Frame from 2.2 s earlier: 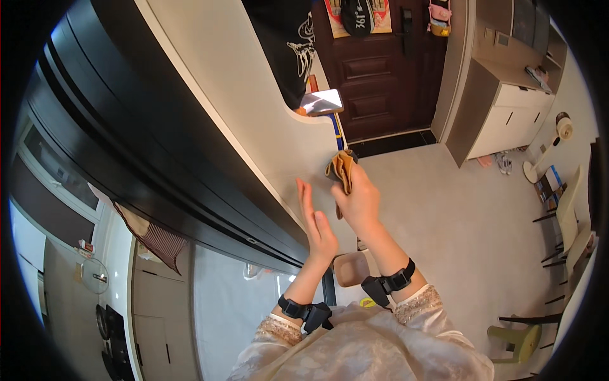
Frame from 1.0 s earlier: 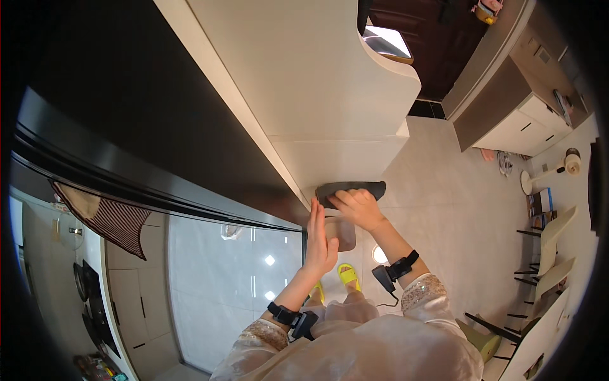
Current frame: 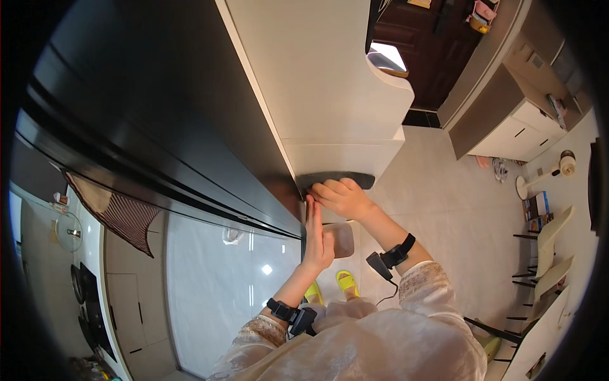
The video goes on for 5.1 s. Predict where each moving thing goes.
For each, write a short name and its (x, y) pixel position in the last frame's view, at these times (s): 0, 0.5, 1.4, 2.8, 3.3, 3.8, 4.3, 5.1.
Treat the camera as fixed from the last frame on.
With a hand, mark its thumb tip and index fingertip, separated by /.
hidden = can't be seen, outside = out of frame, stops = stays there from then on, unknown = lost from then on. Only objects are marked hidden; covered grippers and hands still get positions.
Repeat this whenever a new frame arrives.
gray and yellow cleaning cloth: (335, 182) (366, 184) (374, 167) (334, 254) (346, 245) (356, 152) (332, 140) (328, 155)
left hand: (329, 232)/(314, 202) (333, 231)/(323, 203) (333, 236)/(324, 205) (326, 245)/(323, 235) (339, 237)/(336, 228) (340, 211)/(331, 190) (320, 221)/(312, 208) (337, 203)/(325, 196)
right hand: (321, 197)/(314, 191) (356, 196)/(347, 187) (362, 174)/(357, 167) (351, 248)/(343, 222) (353, 242)/(363, 213) (356, 156)/(367, 146) (322, 156)/(318, 151) (320, 157)/(309, 160)

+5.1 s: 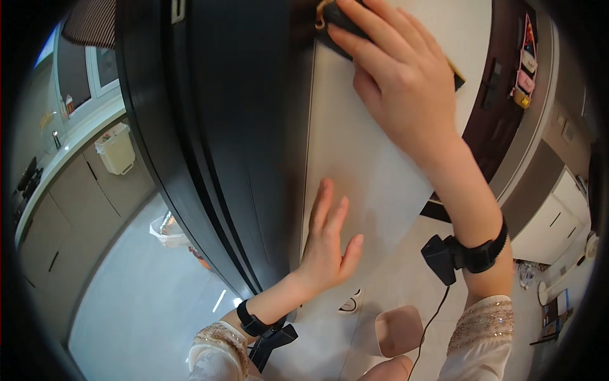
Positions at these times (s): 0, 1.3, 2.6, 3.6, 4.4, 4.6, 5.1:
gray and yellow cleaning cloth: (381, 40) (439, 100) (402, 132) (405, 57) (339, 243) (338, 253) (387, 184)
left hand: (356, 235)/(342, 196) (341, 248)/(320, 193) (346, 265)/(323, 210) (347, 258)/(313, 202) (326, 288)/(312, 254) (330, 292)/(317, 259) (318, 288)/(312, 250)
right hand: (363, 56)/(346, 33) (419, 44)/(401, 14) (400, 154)/(408, 118) (410, 60)/(399, 16) (328, 255)/(317, 238) (330, 268)/(318, 252) (401, 211)/(386, 186)

